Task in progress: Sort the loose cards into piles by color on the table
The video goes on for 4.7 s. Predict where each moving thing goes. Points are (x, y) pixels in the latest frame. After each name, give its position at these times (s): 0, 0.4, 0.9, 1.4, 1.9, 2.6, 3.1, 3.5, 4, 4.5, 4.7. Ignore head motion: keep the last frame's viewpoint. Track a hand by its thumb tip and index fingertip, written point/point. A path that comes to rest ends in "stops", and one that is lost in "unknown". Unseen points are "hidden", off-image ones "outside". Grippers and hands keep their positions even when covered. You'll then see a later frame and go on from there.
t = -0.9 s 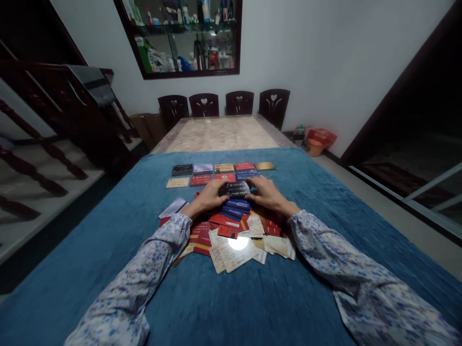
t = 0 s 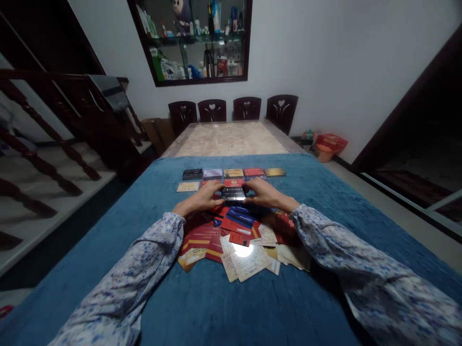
black card: (233, 194) (216, 187) (198, 178) (192, 174) stops
left hand: (222, 201)/(228, 191) (207, 196)/(212, 184) (191, 186)/(195, 177) (183, 181)/(189, 174) (184, 179)/(189, 172) (184, 179)/(189, 175) (184, 179)/(189, 172) (184, 177)/(188, 173) (191, 178)/(191, 181) (203, 184)/(206, 187) (207, 187)/(211, 189)
right hand: (244, 201)/(242, 193) (226, 196)/(226, 188) (207, 186)/(208, 177) (201, 182)/(201, 174) (200, 180)/(201, 174) (200, 179)/(201, 174) (200, 179)/(201, 173) (200, 175)/(200, 169) (209, 173)/(205, 174) (221, 180)/(215, 180) (228, 182)/(222, 182)

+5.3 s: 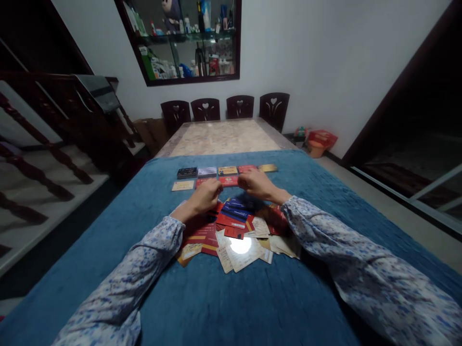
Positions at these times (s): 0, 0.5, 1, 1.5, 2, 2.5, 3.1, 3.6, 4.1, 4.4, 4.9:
blue card: (239, 204) (239, 204) (239, 204) (240, 204) (240, 205) (241, 204) (243, 195) (243, 192) stops
left hand: (219, 191)/(222, 194) (225, 198)/(227, 201) (230, 206)/(236, 205) (230, 209)/(235, 206) (230, 208)/(236, 205) (231, 201)/(234, 203) (232, 193)/(237, 194) (231, 195)/(241, 186) (232, 197)/(240, 184) stops
right hand: (243, 186)/(240, 187) (253, 193)/(250, 195) (250, 205)/(248, 201) (248, 213)/(248, 205) (249, 212)/(249, 207) (252, 203)/(250, 204) (255, 191)/(249, 190) (257, 194)/(250, 187) (257, 198)/(249, 186) stops

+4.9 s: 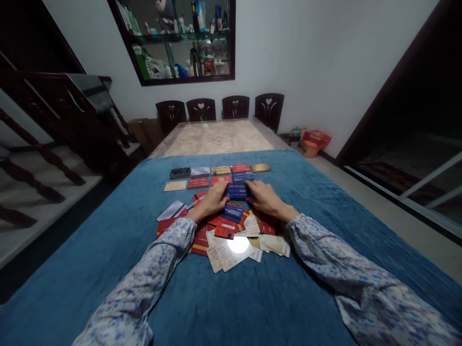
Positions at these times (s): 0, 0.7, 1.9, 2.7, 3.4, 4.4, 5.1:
blue card: (238, 190) (238, 192) (243, 179) stops
left hand: (227, 198)/(233, 184) (227, 199)/(232, 188) (233, 188)/(234, 180) (234, 184)/(235, 178) stops
right hand: (249, 198)/(243, 183) (249, 199)/(245, 186) (253, 185)/(248, 177) stops

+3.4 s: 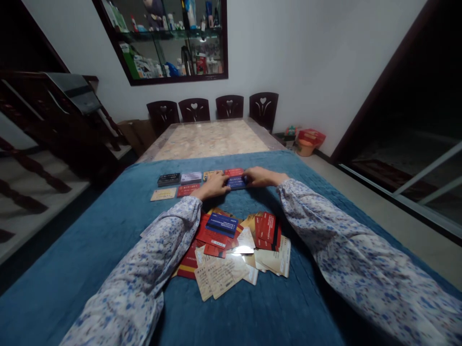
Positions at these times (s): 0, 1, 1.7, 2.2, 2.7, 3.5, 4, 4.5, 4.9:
red card: (265, 229) (265, 229) (265, 229) (265, 229) (265, 229) (265, 229) (269, 228) (265, 221) (264, 219)
left hand: (229, 189)/(230, 182) (229, 189)/(231, 182) (229, 189)/(230, 183) (227, 188)/(228, 181) (230, 193)/(232, 189) (255, 225)/(258, 221) (262, 236)/(263, 236) (262, 231)/(256, 226) (260, 227)/(253, 227)
right hand: (246, 186)/(243, 182) (247, 188)/(242, 181) (248, 188)/(243, 181) (251, 186)/(243, 177) (264, 189)/(254, 184) (281, 215)/(260, 213) (280, 221)/(258, 219) (274, 222)/(259, 215) (275, 221)/(261, 216)

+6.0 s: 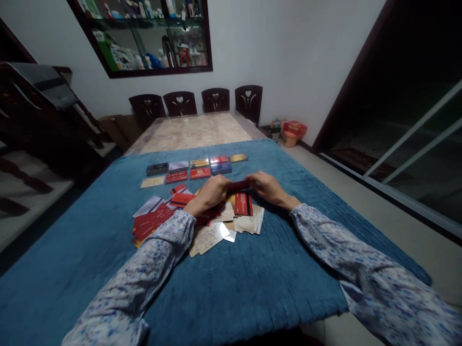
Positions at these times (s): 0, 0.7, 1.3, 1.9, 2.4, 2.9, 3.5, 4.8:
red card: (239, 185) (237, 183) (237, 181) (237, 182) (227, 182) (206, 182) (185, 181) (176, 179)
left hand: (226, 186)/(231, 191) (224, 185)/(228, 181) (228, 191)/(230, 177) (227, 190)/(229, 180) (217, 191)/(219, 182) (197, 191)/(200, 181) (178, 191)/(180, 181) (170, 187)/(175, 181)
right hand: (249, 182)/(243, 181) (248, 187)/(239, 175) (246, 187)/(241, 173) (246, 189)/(240, 180) (236, 189)/(233, 181) (217, 188)/(215, 181) (199, 186)/(196, 181) (189, 182)/(189, 178)

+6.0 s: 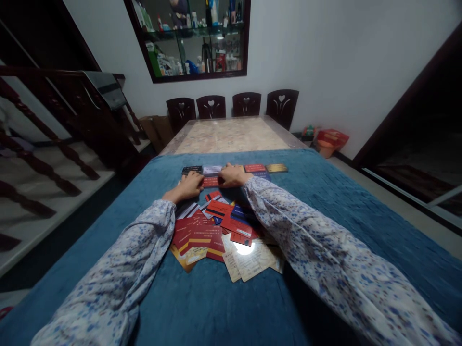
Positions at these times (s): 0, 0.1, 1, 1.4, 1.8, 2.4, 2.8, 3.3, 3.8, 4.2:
blue card: (241, 214) (241, 214) (241, 214) (241, 214) (241, 214) (242, 211) (243, 213) (246, 211) (246, 203) (245, 200)
left hand: (202, 189)/(206, 185) (201, 189)/(206, 184) (218, 197)/(225, 188) (226, 208)/(234, 198) (231, 218)/(243, 207) (232, 220)/(240, 215) (234, 219)/(242, 219) (237, 211)/(240, 217) (232, 204)/(235, 210) (233, 203)/(241, 194)
right hand: (221, 186)/(222, 182) (221, 185)/(222, 181) (239, 187)/(236, 183) (251, 196)/(247, 191) (252, 214)/(250, 205) (250, 227)/(252, 215) (253, 224)/(254, 217) (258, 212)/(255, 212) (259, 200)/(258, 206) (257, 198)/(251, 197)

